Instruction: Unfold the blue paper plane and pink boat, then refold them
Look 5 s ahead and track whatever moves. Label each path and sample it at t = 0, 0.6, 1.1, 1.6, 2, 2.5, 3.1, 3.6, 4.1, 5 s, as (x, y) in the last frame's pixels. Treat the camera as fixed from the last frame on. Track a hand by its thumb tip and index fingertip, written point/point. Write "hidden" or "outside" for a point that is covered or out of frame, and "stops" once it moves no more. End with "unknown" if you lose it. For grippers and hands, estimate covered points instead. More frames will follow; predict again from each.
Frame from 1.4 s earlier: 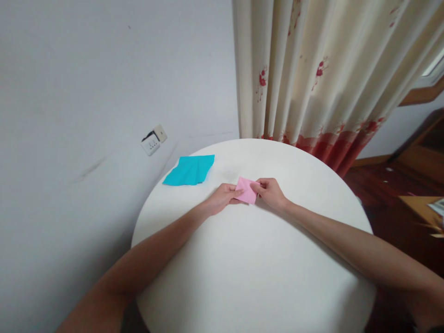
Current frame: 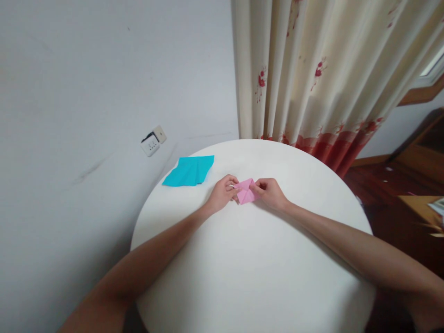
left hand: (244, 189)/(238, 185) (244, 189)/(239, 191) (242, 185)/(237, 187) (245, 183)/(247, 187) (246, 185)/(246, 192) (245, 183)/(246, 193) (241, 181)/(246, 186) (244, 184)/(246, 186) (242, 184)/(238, 176) (243, 190)/(241, 179)
right hand: (250, 185)/(256, 194) (251, 183)/(251, 183) (254, 179)/(252, 176) (249, 184)/(248, 182) (252, 186)/(245, 183) (250, 187)/(243, 183) (251, 181)/(253, 181) (252, 180)/(253, 181) (253, 181)/(255, 181) (251, 185)/(249, 179)

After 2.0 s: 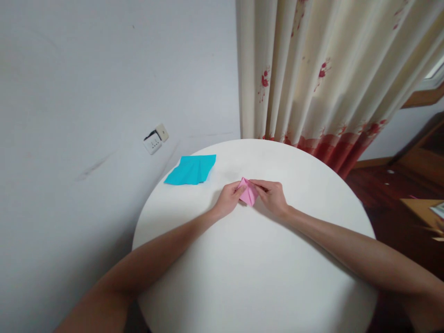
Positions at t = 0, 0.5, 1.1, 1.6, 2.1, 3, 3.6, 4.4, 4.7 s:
pink origami paper boat: (247, 192) (245, 194) (245, 191) (246, 186) (247, 184) (248, 185) (247, 182) (246, 190) (248, 194)
left hand: (249, 185)/(248, 192) (248, 183)/(248, 193) (243, 181)/(248, 186) (246, 184)/(248, 186) (245, 184)/(241, 176) (246, 189)/(243, 179) (243, 183)/(242, 180) (250, 191)/(249, 191) (251, 193)/(249, 196)
right hand: (254, 186)/(247, 183) (252, 187)/(245, 183) (253, 181)/(255, 181) (255, 180)/(255, 181) (255, 181)/(257, 181) (253, 185)/(251, 179) (252, 184)/(250, 179) (249, 188)/(249, 193) (249, 188)/(253, 195)

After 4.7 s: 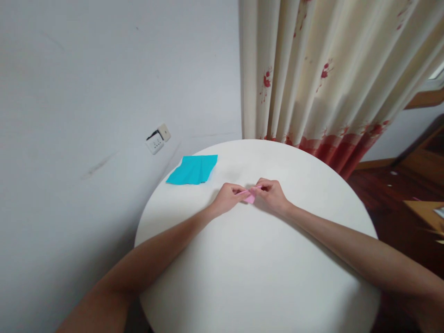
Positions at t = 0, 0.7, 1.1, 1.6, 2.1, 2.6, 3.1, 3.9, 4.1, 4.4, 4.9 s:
pink origami paper boat: (250, 194) (247, 183) (251, 182) (255, 179) (248, 186) (242, 199) (248, 187) (251, 186) stops
left hand: (252, 193)/(251, 196) (247, 185)/(246, 188) (250, 188)/(247, 198) (248, 189)/(247, 194) (250, 187)/(247, 196) (245, 184)/(244, 189) (246, 183)/(248, 191) (250, 189)/(254, 189) (251, 191)/(254, 188) stops
right hand: (251, 188)/(255, 195) (249, 187)/(253, 197) (253, 185)/(257, 195) (259, 179)/(262, 190) (250, 189)/(256, 199) (246, 198)/(258, 205) (250, 188)/(257, 198) (254, 184)/(249, 188) (254, 185)/(248, 187) (250, 187)/(247, 188) (251, 187)/(248, 191)

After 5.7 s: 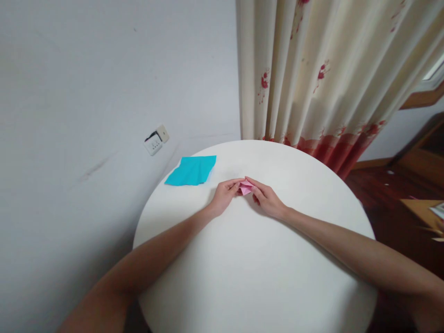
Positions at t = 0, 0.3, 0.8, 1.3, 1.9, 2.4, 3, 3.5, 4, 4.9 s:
pink origami paper boat: (246, 187) (248, 188) (247, 191) (247, 195) (252, 189) (251, 185) (249, 185) (247, 187) (250, 190) (251, 197)
left hand: (243, 183)/(246, 180) (249, 191)/(245, 182) (252, 196)/(250, 197) (254, 196)/(250, 200) (254, 200)/(251, 196) (246, 189)/(246, 181) (245, 187)/(244, 182) (244, 185)/(242, 186) (249, 190)/(249, 192) (250, 191)/(246, 202)
right hand: (252, 186)/(245, 178) (249, 192)/(247, 177) (250, 189)/(254, 195) (249, 190)/(255, 198) (255, 181)/(259, 189) (254, 183)/(255, 190) (253, 184)/(252, 190) (251, 188)/(250, 191) (252, 188)/(254, 197) (251, 186)/(253, 196)

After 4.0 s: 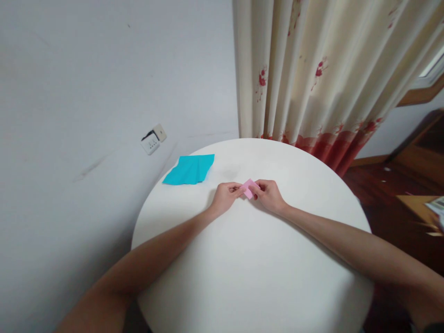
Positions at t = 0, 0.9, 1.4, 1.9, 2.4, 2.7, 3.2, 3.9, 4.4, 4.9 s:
pink origami paper boat: (248, 189) (250, 195) (245, 186) (248, 190) (246, 192) (245, 197) (244, 198) (244, 198) (244, 197) (245, 203)
left hand: (248, 188)/(247, 190) (248, 190)/(245, 200) (242, 183)/(242, 191) (249, 188)/(247, 190) (252, 195)/(249, 185) (249, 189)/(247, 194) (246, 189)/(246, 193) stops
right hand: (251, 186)/(252, 196) (249, 184)/(251, 194) (250, 181)/(250, 190) (246, 188)/(252, 198) (249, 186)/(252, 192) (247, 189)/(253, 198) (248, 189)/(252, 198) (248, 191)/(252, 199) (249, 191)/(251, 198) (252, 196)/(258, 203)

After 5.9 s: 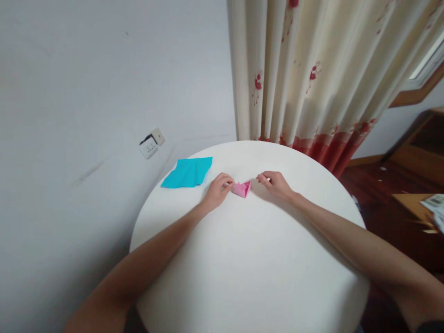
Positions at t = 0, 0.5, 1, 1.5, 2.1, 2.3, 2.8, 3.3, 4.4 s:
pink origami paper boat: (241, 190) (242, 190) (245, 185) (245, 187) (245, 186) (244, 185) (244, 187) (244, 187) (296, 154)
right hand: (259, 177)/(256, 181) (255, 187)/(247, 184) (263, 183)/(258, 186) (260, 185)/(255, 184) (262, 184)/(257, 186) (263, 183)/(259, 185) (261, 184)/(256, 184) (260, 184)/(254, 183) (304, 156)/(299, 157)

